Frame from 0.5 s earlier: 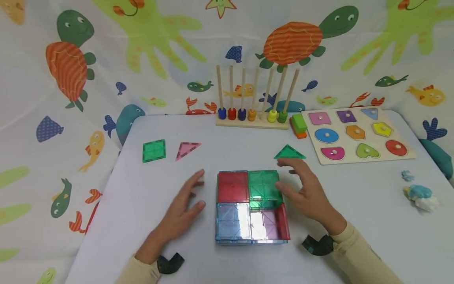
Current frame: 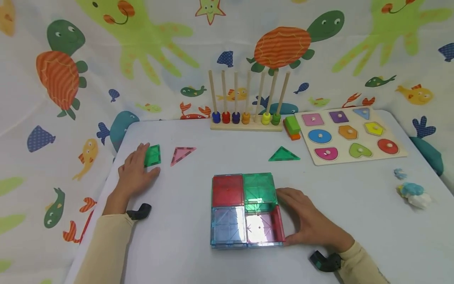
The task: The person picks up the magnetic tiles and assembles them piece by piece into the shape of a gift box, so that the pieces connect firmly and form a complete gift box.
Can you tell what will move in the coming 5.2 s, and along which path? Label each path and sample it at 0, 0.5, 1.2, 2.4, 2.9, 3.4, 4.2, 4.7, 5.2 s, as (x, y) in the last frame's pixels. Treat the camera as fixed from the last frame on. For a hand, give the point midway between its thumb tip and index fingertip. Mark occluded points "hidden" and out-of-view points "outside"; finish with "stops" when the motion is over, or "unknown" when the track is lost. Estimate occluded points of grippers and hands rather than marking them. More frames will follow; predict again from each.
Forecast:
green square magnetic tile: (150, 156) (149, 171) (265, 225) stops
pink triangular magnetic tile: (181, 154) (181, 154) (181, 154) (181, 154) (184, 165) (194, 163) (230, 202) stops
left hand: (148, 155) (145, 165) (271, 223) (183, 167) (174, 169) (183, 160) (225, 197) (220, 198) (210, 207)

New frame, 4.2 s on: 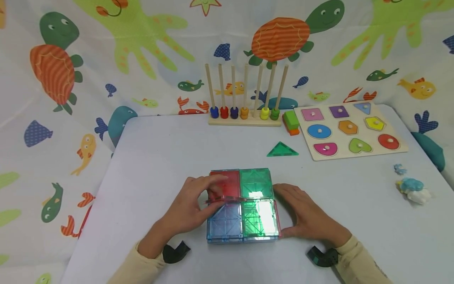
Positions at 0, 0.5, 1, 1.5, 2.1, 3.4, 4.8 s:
green triangular magnetic tile: (282, 151) (282, 151) (282, 151) (277, 153) (271, 156) (249, 193) (254, 193)
left hand: (221, 192) (216, 194) (206, 203) stops
right hand: (270, 213) (270, 213) (285, 164) (282, 157) (279, 165) (253, 202) (257, 200)

